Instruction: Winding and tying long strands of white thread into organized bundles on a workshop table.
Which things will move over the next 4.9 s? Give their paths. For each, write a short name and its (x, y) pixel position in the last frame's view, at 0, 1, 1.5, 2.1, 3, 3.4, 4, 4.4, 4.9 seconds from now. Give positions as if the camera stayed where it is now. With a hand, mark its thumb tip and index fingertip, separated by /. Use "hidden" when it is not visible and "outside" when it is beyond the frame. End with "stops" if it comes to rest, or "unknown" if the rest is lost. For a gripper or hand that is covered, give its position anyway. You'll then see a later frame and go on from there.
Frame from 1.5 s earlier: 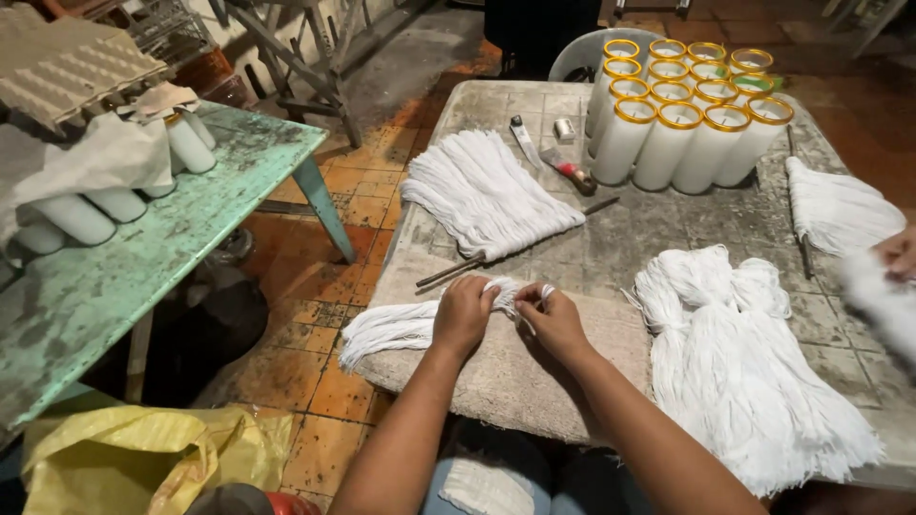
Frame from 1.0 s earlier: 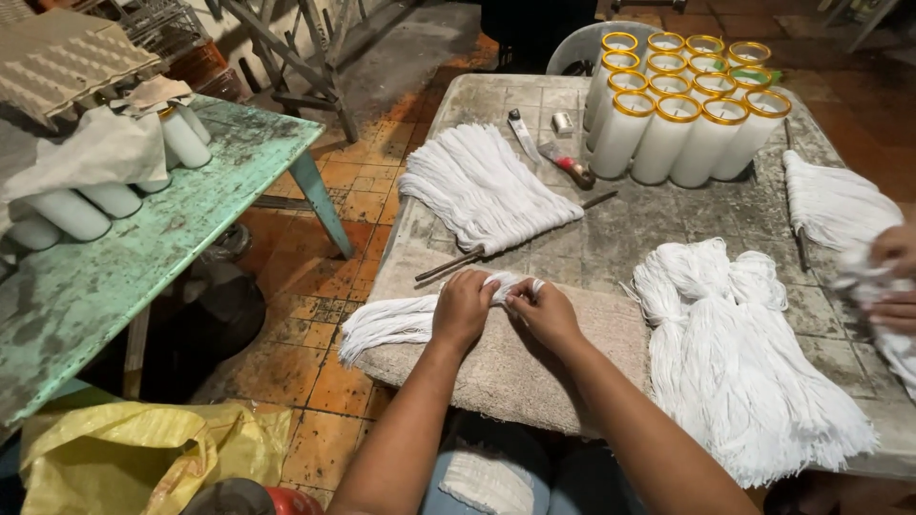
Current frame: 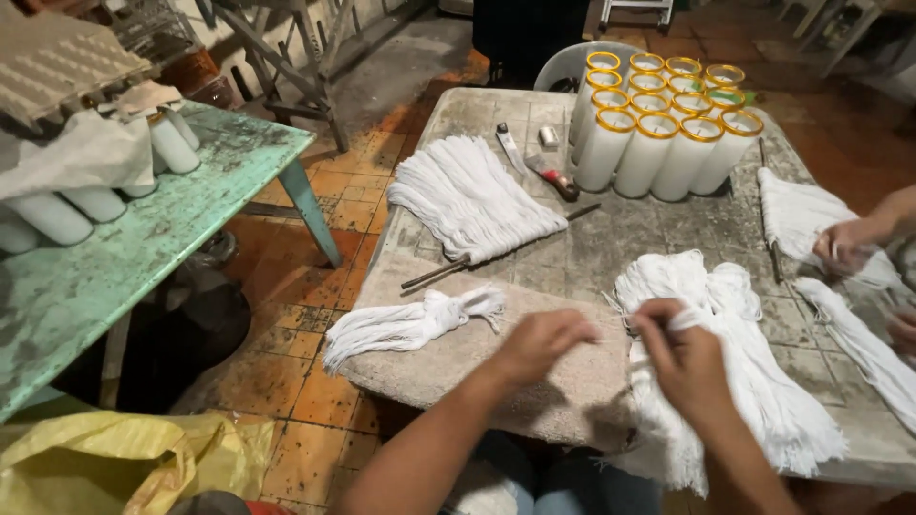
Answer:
looped bunch of white thread strands: (687, 319) (746, 344) (738, 345) (790, 342) (591, 369) (621, 360) (624, 360) (586, 376) (721, 333)
left hand: (590, 329)/(599, 334) (478, 343)/(476, 348) (462, 360)/(458, 361) (465, 360)/(460, 357) (584, 380)/(584, 373) (567, 346)/(566, 340) (565, 354)/(562, 352) (567, 349)/(566, 346) (529, 345)/(530, 357)
right hand: (639, 325)/(633, 323) (709, 341)/(709, 343) (697, 345)/(697, 344) (719, 333)/(739, 305) (567, 373)/(559, 378) (579, 359)/(575, 359) (576, 357)/(577, 353) (568, 389)/(548, 337) (850, 299)/(821, 275)

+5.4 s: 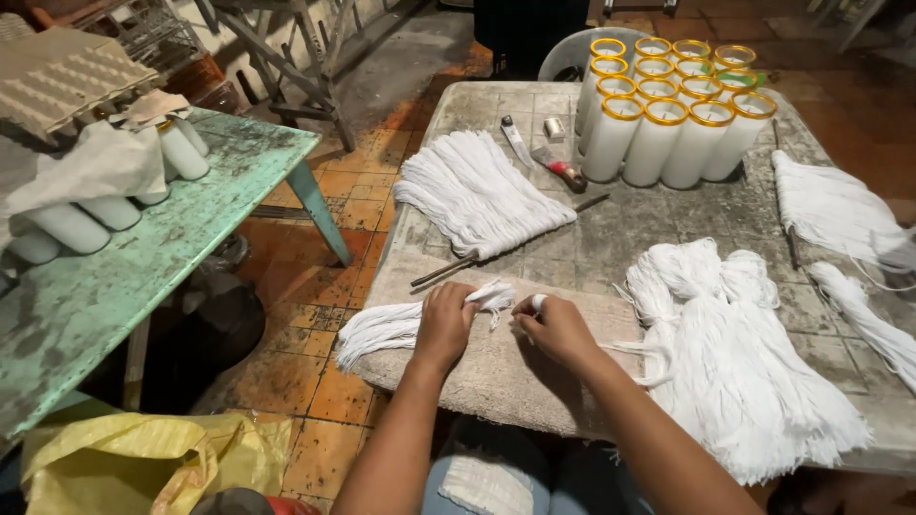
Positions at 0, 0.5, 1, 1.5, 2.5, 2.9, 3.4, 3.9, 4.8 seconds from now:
looped bunch of white thread strands: (630, 358) (623, 356) (719, 333) (659, 334) (749, 339) (736, 340) (757, 355) (656, 377) (614, 355)
left hand: (479, 306)/(476, 295) (478, 307)/(477, 297) (476, 309)/(478, 299) (603, 345)/(615, 345) (482, 350)/(478, 354) (459, 357)/(455, 364) (455, 363)/(450, 363) (570, 344)/(581, 326) (587, 356)/(585, 354)
right hand: (515, 322)/(514, 315) (500, 316)/(503, 317) (763, 271)/(793, 277) (621, 341)/(620, 332) (719, 332)/(718, 311) (701, 337)/(704, 314) (738, 331)/(741, 295) (607, 369)/(612, 349) (580, 358)/(573, 356)

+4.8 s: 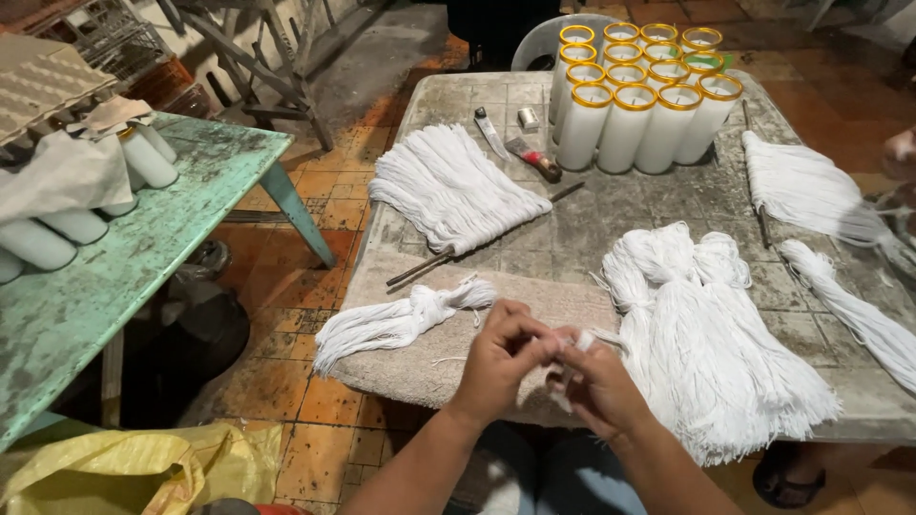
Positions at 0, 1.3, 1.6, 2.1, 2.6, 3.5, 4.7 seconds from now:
looped bunch of white thread strands: (584, 342) (564, 370) (728, 302) (532, 289) (517, 295) (718, 314) (686, 302)
left hand: (555, 345)/(554, 343) (551, 340)/(551, 342) (473, 287)/(472, 280) (448, 308)/(456, 301) (446, 310)/(456, 304) (455, 300)/(451, 294) (426, 336)/(426, 336)
right hand: (552, 347)/(546, 346) (534, 404)/(533, 386) (731, 261)/(728, 250) (497, 302)/(495, 294) (490, 308)/(489, 305) (752, 249)/(756, 259) (663, 303)/(661, 313)

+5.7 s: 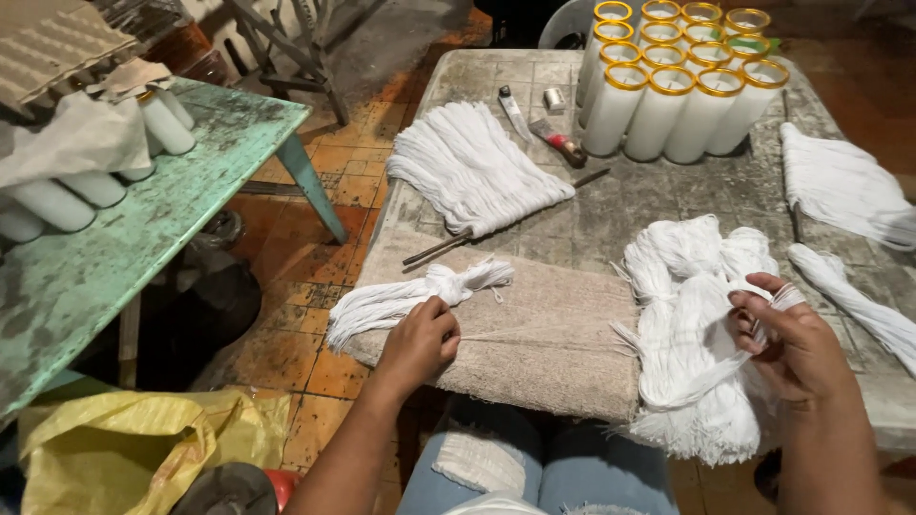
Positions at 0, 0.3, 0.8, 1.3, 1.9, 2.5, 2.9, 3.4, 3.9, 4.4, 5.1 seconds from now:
looped bunch of white thread strands: (754, 329) (787, 318) (636, 339) (578, 365) (614, 335) (612, 332) (584, 357) (695, 259) (539, 278) (534, 279) (575, 276)
left hand: (454, 338)/(452, 338) (459, 342)/(454, 337) (577, 336)/(582, 321) (582, 361)/(582, 356) (565, 336)/(559, 332) (562, 332)/(559, 326) (572, 337)/(568, 336) (479, 282)/(476, 276) (474, 294)/(479, 288) (487, 298)/(480, 290) (488, 301)/(477, 285)
right hand: (744, 305)/(750, 285) (742, 291)/(778, 272) (583, 335)/(600, 290) (563, 347)/(549, 347) (578, 325)/(575, 328) (619, 316)/(607, 326) (545, 381)/(561, 347) (666, 244)/(672, 238) (509, 291)/(506, 286) (505, 298)/(505, 287) (546, 273)/(545, 270)

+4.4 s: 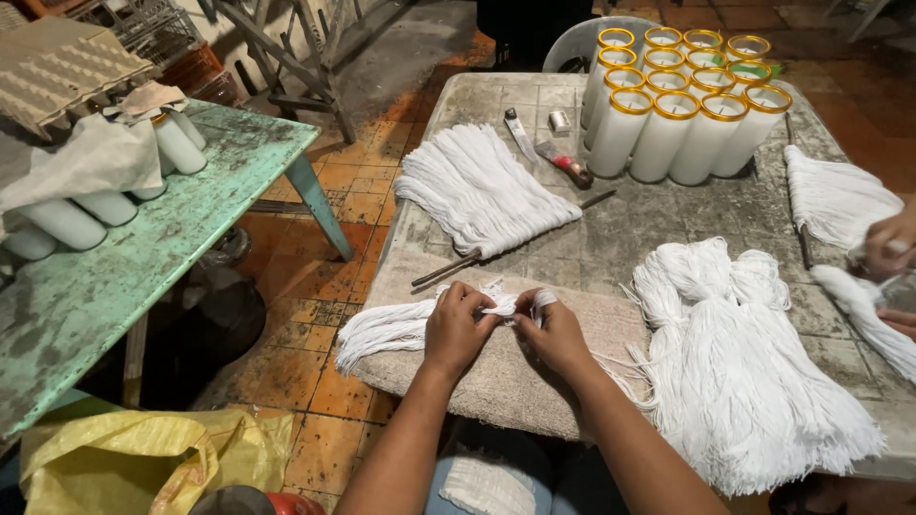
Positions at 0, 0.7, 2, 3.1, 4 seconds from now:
looped bunch of white thread strands: (544, 300) (587, 299) (648, 344) (734, 348) (711, 346)
left hand: (497, 319)/(490, 311) (498, 322)/(487, 306) (585, 351)/(581, 350) (491, 353)/(489, 349) (460, 376)/(455, 370)
right hand: (515, 319)/(515, 308) (557, 295)/(556, 292) (618, 350)/(612, 336) (719, 317)/(714, 334) (689, 331)/(693, 350)

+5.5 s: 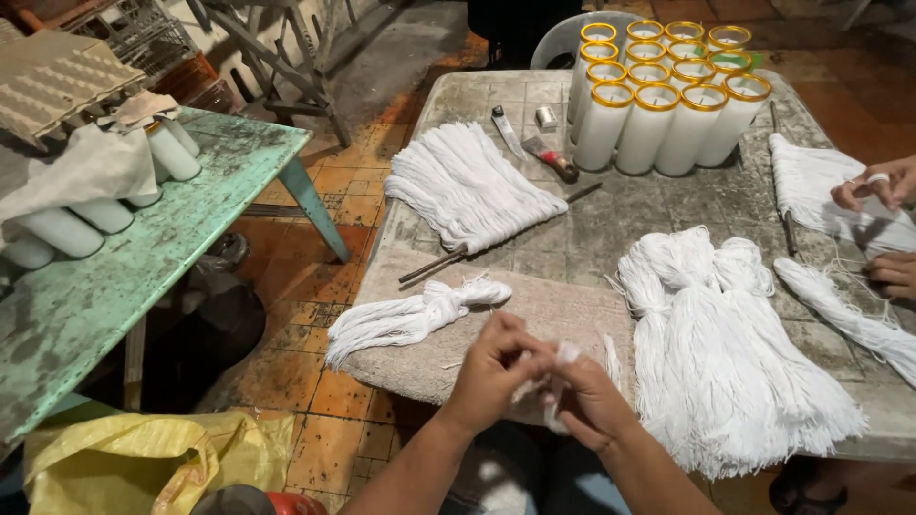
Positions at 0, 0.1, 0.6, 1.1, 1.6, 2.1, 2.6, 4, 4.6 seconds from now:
looped bunch of white thread strands: (560, 372) (584, 350) (603, 350) (595, 359) (722, 318) (543, 276) (527, 286) (523, 282) (535, 285)
left hand: (549, 362)/(549, 360) (538, 343)/(536, 340) (543, 352)/(540, 351) (544, 352)/(544, 346) (495, 292)/(494, 288) (478, 280)/(480, 283) (472, 278)/(474, 280) (467, 276)/(471, 275) (480, 295)/(484, 282)
right hand: (541, 365)/(532, 358) (547, 353)/(550, 353) (558, 349)/(559, 342) (574, 369)/(565, 352) (833, 263)/(884, 246) (512, 273)/(513, 272) (498, 305)/(496, 301) (493, 297)/(499, 300) (504, 289)/(507, 288)

